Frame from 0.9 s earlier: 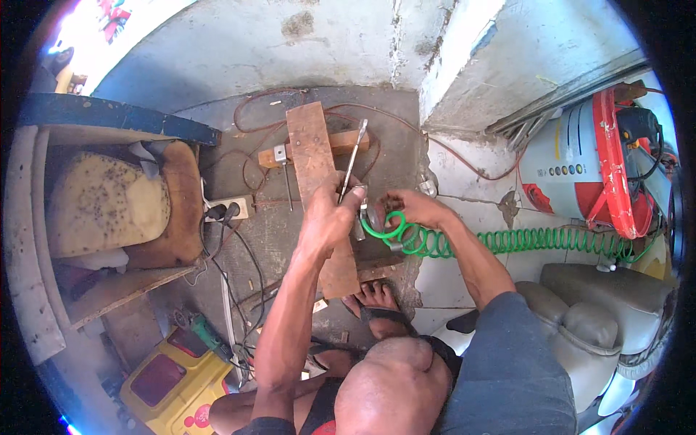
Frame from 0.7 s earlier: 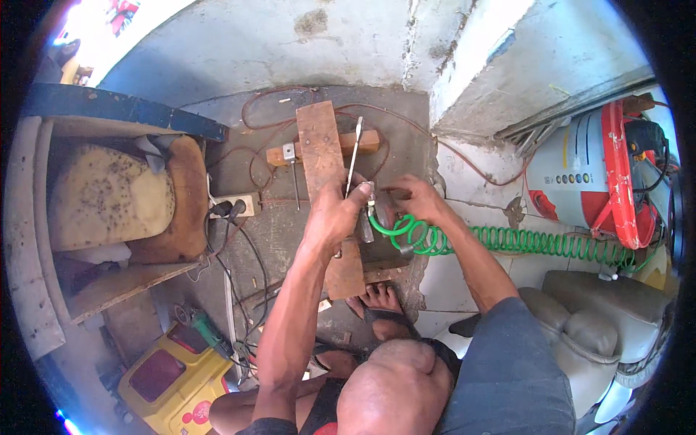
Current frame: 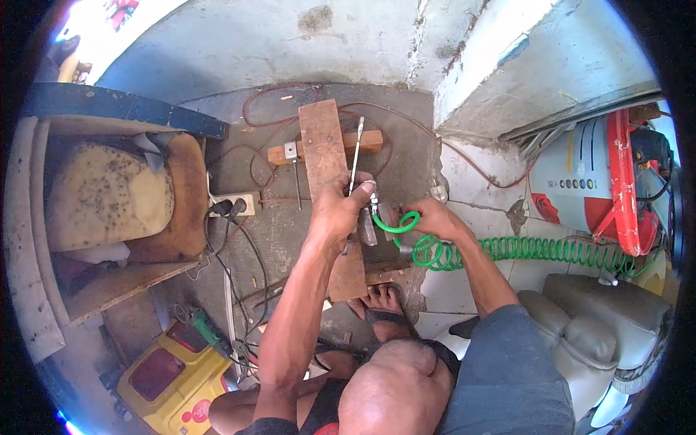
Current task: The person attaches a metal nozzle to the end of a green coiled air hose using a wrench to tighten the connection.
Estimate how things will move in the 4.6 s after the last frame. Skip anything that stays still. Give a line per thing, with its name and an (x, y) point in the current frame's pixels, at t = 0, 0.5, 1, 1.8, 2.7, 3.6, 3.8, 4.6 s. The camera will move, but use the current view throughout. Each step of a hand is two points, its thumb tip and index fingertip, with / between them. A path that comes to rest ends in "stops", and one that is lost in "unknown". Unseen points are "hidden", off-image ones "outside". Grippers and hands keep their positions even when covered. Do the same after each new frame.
green coiled air hose: (502, 248) (506, 259) (509, 237) (506, 248) (506, 247) (505, 261) (503, 264) (506, 251)
right hand: (405, 230)/(396, 213) (410, 241)/(403, 206) (406, 213)/(407, 184) (406, 218)/(402, 208) (420, 221)/(418, 206) (404, 234)/(401, 230) (404, 234)/(404, 216) (410, 238)/(416, 232)

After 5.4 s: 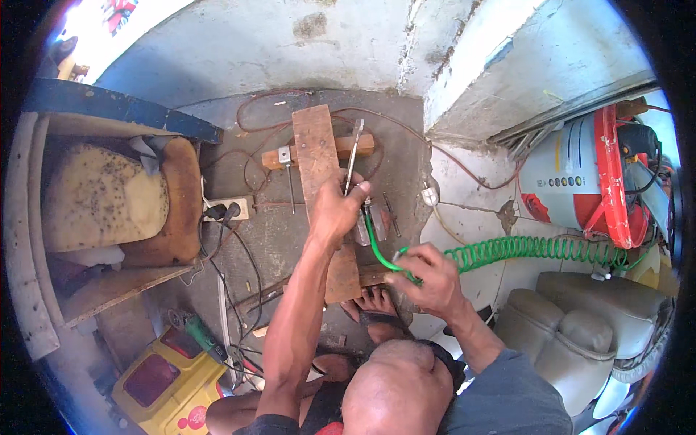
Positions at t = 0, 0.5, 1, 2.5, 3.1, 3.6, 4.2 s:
right hand: (394, 272)/(401, 260) (411, 258)/(416, 247) (408, 270)/(411, 260) (387, 233)/(392, 235) (393, 218)/(386, 204) (403, 217)/(399, 219) (399, 232)/(394, 209)

